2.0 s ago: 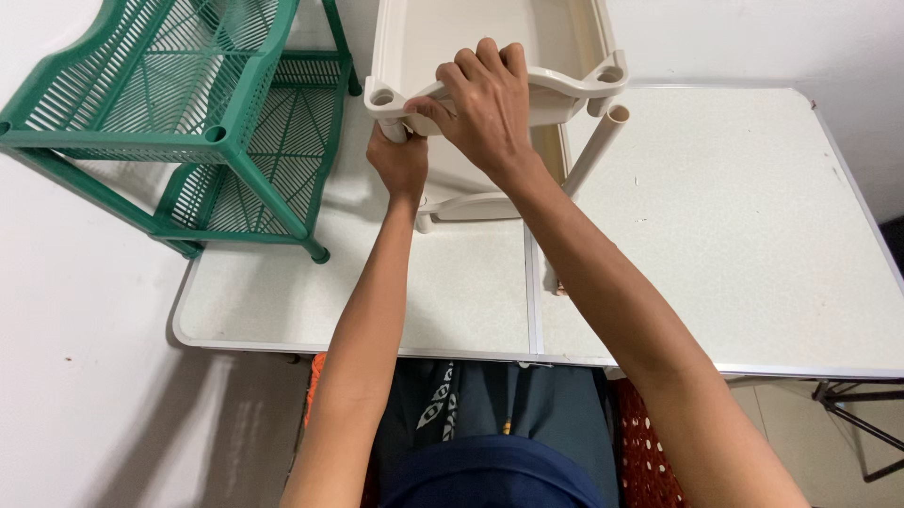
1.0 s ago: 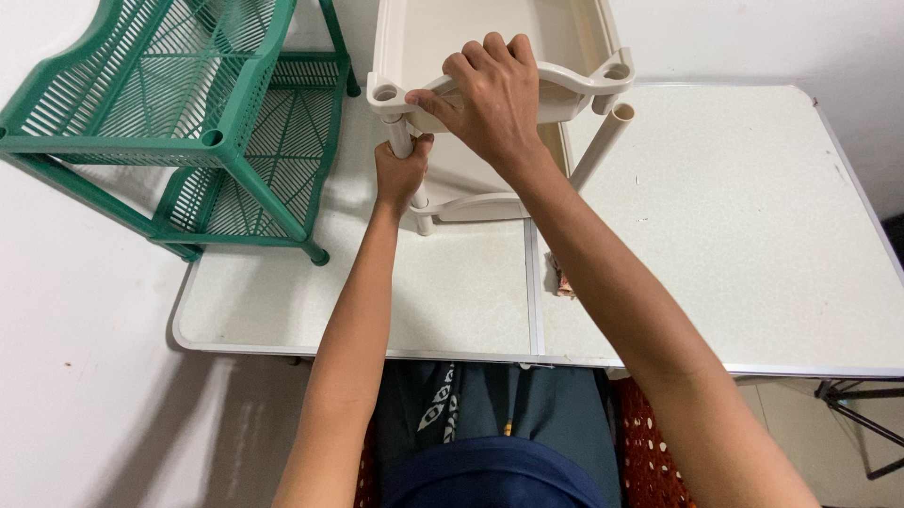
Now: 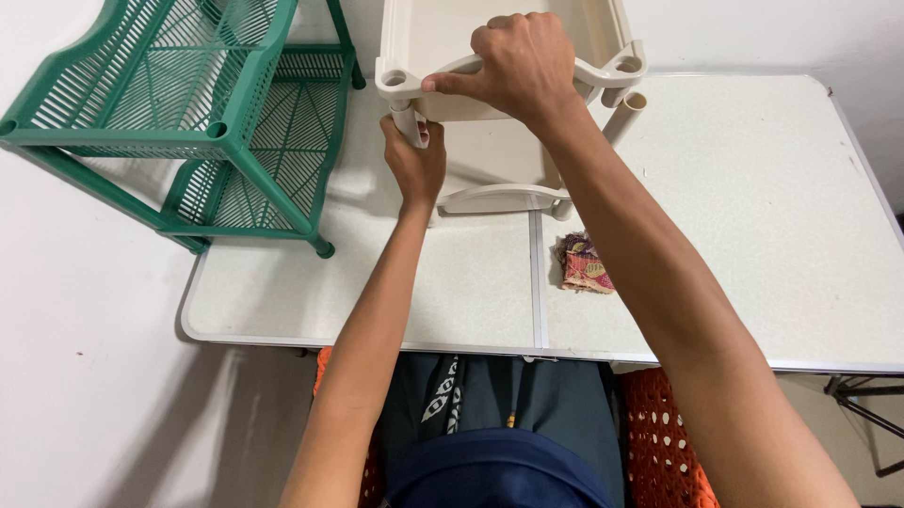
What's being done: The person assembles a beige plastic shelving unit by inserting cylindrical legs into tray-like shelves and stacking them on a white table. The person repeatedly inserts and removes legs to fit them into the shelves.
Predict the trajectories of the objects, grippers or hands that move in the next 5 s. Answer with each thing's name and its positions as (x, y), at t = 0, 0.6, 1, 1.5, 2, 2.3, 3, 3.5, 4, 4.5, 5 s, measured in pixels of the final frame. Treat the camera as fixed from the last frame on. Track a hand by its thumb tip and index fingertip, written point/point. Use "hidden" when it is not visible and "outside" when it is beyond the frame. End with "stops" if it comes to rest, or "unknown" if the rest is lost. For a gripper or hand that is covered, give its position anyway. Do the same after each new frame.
beige plastic tray shelf: (508, 31) (509, 29) (502, 28) (505, 32) (514, 55) (535, 66) (570, 68) (495, 71) (495, 64) (567, 68) (584, 69)
beige shelf base tray with legs: (494, 155) (494, 155) (494, 155) (494, 155) (495, 157) (513, 161) (535, 158) (491, 170) (497, 169) (540, 167) (544, 170)
beige cylindrical leg: (415, 144) (413, 143) (416, 149) (414, 150) (423, 164) (463, 183) (514, 189) (548, 215) (625, 183) (697, 139) (697, 139)
beige cylindrical leg: hidden hidden hidden hidden hidden hidden (381, 144) (381, 144) (381, 144) (381, 144) (439, 183)
left hand: (436, 116)/(415, 115) (436, 122)/(428, 130) (444, 128)/(440, 156) (443, 137)/(440, 148) (443, 191)/(434, 181) (467, 207)/(466, 192) (454, 218)/(463, 200) (454, 217)/(455, 187) (466, 213)/(463, 202) (477, 215)/(482, 202) (440, 204)/(435, 187)
right hand: (427, 95)/(490, 65) (430, 94)/(494, 65) (439, 82)/(497, 60) (451, 84)/(504, 60) (496, 144)/(506, 121) (469, 198)/(480, 175) (483, 206)/(500, 202) (511, 219)/(516, 229) (580, 182)/(603, 175) (509, 221)/(512, 204) (497, 224)/(513, 212)

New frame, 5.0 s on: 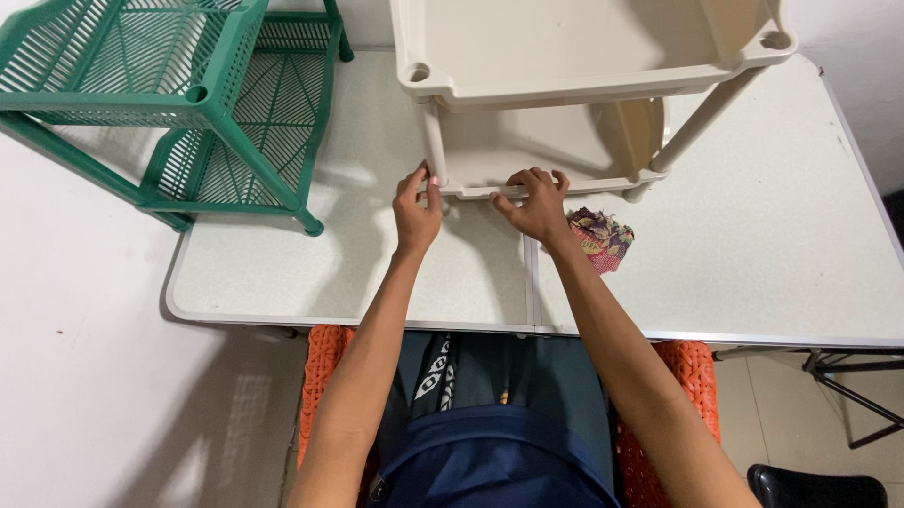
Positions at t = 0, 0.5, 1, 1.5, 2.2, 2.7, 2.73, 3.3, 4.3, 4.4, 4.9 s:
beige plastic tray shelf: (586, 32) (607, 25) (607, 14) (605, 10) (600, 14) (603, 13) (603, 13) outside (570, 19) (570, 19) (553, 4)
beige cylindrical leg: (435, 145) (447, 151) (451, 144) (453, 135) (455, 130) (457, 136) (457, 137) (460, 129) (439, 143) (435, 142) (416, 127)
left hand: (435, 180)/(430, 162) (421, 123)/(400, 79) (436, 46)/(429, 14) (467, 70)/(459, 88) (461, 62)/(459, 79) (465, 67)/(463, 87) (464, 66)/(463, 86) (468, 40)/(460, 62) (450, 162)/(430, 129) (449, 159)/(426, 126) (424, 143)/(403, 110)
right hand: (493, 201)/(510, 189) (446, 187)/(452, 174) (446, 189)/(453, 182) (436, 186)/(448, 171) (446, 149)/(447, 171) (436, 173)/(443, 177) (437, 172)/(446, 177) (440, 153)/(450, 176) (497, 162)/(513, 137) (537, 121)/(547, 108) (547, 48)/(541, 58)

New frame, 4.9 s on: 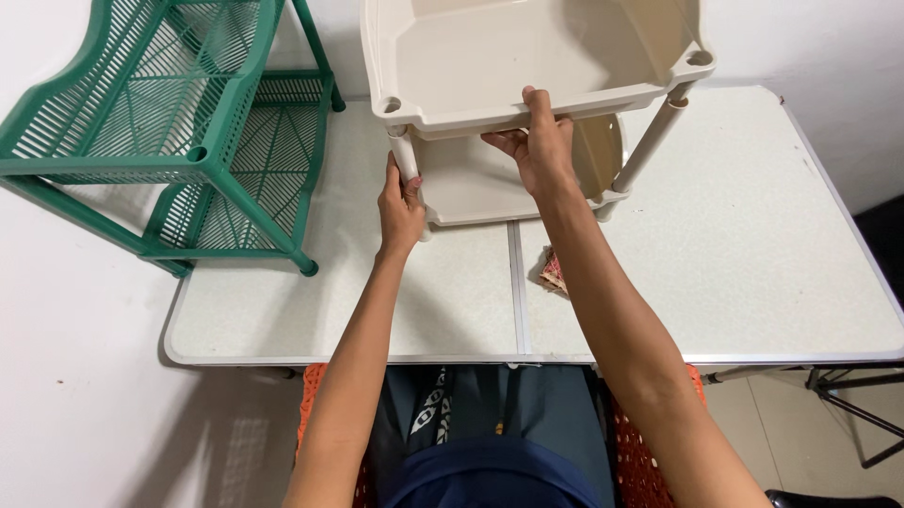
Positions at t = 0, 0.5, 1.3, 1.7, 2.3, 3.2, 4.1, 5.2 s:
beige plastic tray shelf: (530, 49) (533, 50) (536, 43) (539, 24) (555, 30) (740, 103) (808, 170) (747, 179)
left hand: (417, 178)/(396, 149) (415, 180)/(396, 148) (414, 181)/(397, 149) (417, 181)/(397, 150) (408, 177)/(365, 152) (609, 124)/(574, 104) (736, 232)/(656, 209) (678, 266)/(649, 229)
right hand: (526, 90)/(522, 98) (530, 84)/(541, 95) (530, 84)/(526, 92) (546, 54)/(529, 74) (574, 74)/(554, 87) (882, 156)/(808, 136) (843, 278)/(807, 264) (723, 252)/(769, 267)

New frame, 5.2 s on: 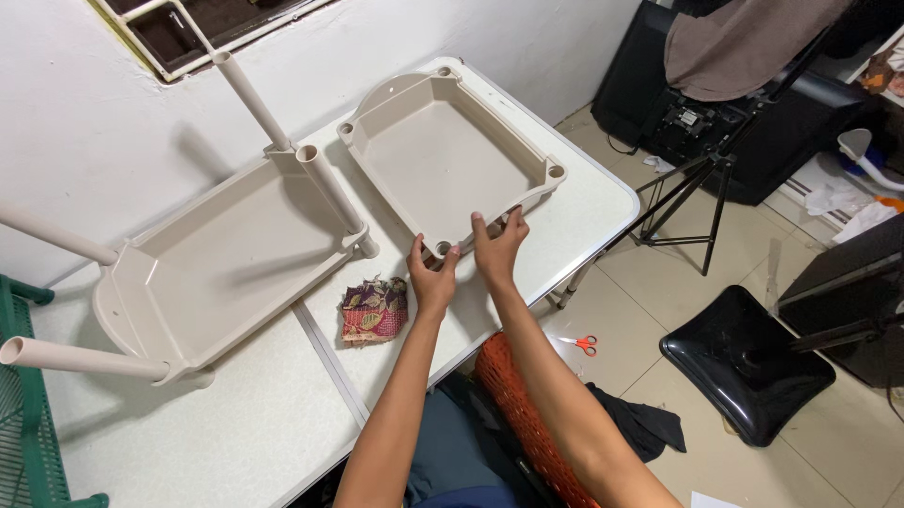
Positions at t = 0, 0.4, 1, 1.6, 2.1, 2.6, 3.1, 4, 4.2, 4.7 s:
beige shelf base tray with legs: (233, 261) (233, 261) (233, 261) (215, 283) (190, 312) (184, 316) (192, 321) stops
beige cylindrical leg: (332, 190) (332, 190) (332, 190) (327, 219) (305, 245) (304, 247) (293, 256) (293, 257) (294, 257) (298, 252)
left hand: (456, 249)/(420, 234) (449, 256)/(422, 237) (355, 278)/(355, 266) (305, 313)/(296, 300) (284, 336)/(280, 325) (298, 331)/(282, 331) (332, 315)/(315, 319) stops
right hand: (477, 217)/(518, 205) (458, 238)/(503, 216) (394, 245)/(407, 206) (349, 249)/(350, 225) (328, 269)/(331, 250) (326, 269)/(331, 256) (284, 250)/(306, 260) (290, 270)/(307, 267) (301, 278)/(321, 258) (316, 280)/(328, 249)

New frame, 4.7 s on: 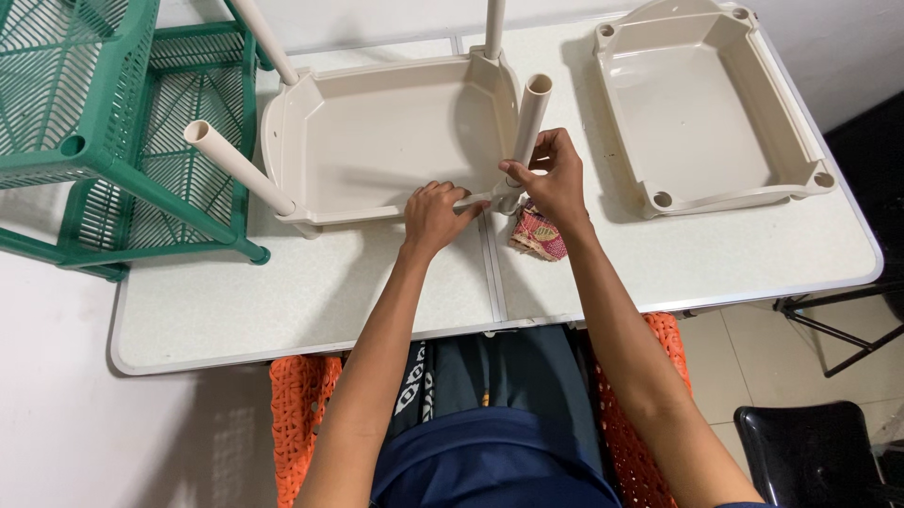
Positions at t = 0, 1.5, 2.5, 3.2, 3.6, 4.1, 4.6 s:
beige cylindrical leg: (527, 131) (522, 135) (520, 131) (523, 128) (553, 94) (641, 96) (635, 134)
left hand: (489, 209)/(466, 201) (528, 162)/(521, 128) (530, 172)/(515, 145) (525, 169)/(513, 133) (543, 157)/(529, 129) (617, 171)/(619, 146) (632, 189)/(644, 166)
right hand: (504, 168)/(528, 145) (519, 103)/(522, 74) (516, 115)/(539, 78) (523, 111)/(547, 79) (533, 113)/(552, 84) (642, 128)/(636, 133) (653, 155)/(653, 152)

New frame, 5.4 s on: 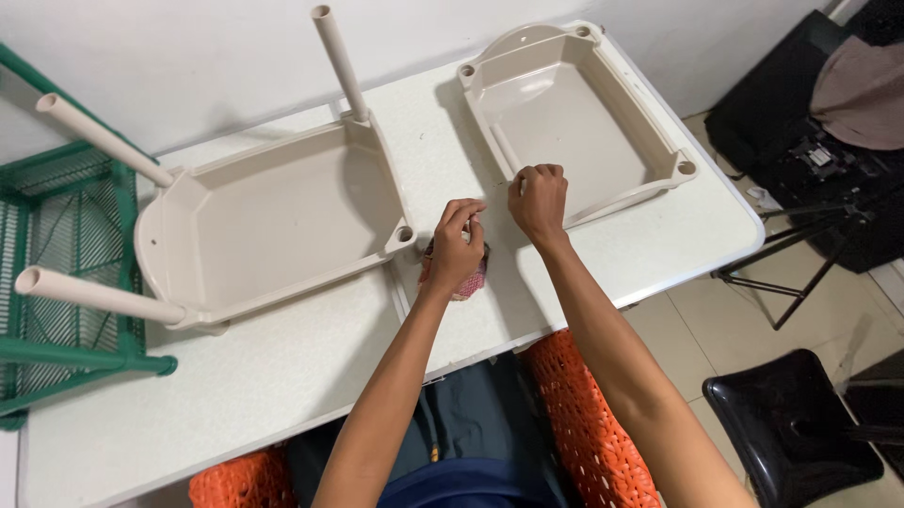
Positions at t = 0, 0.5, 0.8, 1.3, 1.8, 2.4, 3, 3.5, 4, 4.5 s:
beige shelf base tray with legs: (275, 223) (275, 223) (285, 219) (294, 211) (297, 207) stops
beige cylindrical leg: (102, 296) (102, 296) (102, 296) (102, 296) (118, 290) (111, 293) (111, 293) (118, 291) stops
left hand: (476, 217)/(485, 205) (309, 275)/(313, 265) (235, 326)/(233, 310) (248, 331)/(246, 315) (180, 301)/(147, 279) (180, 298)/(153, 287) (187, 299)/(153, 290) (191, 306)/(161, 283) (197, 303)/(171, 295) (196, 307)/(156, 285)
right hand: (518, 180)/(518, 176) (354, 244)/(350, 238) (301, 298)/(295, 285) (301, 298)/(305, 279) (246, 297)/(285, 288) (246, 311)/(289, 296) (249, 312)/(295, 298) (250, 312)/(295, 296) stops

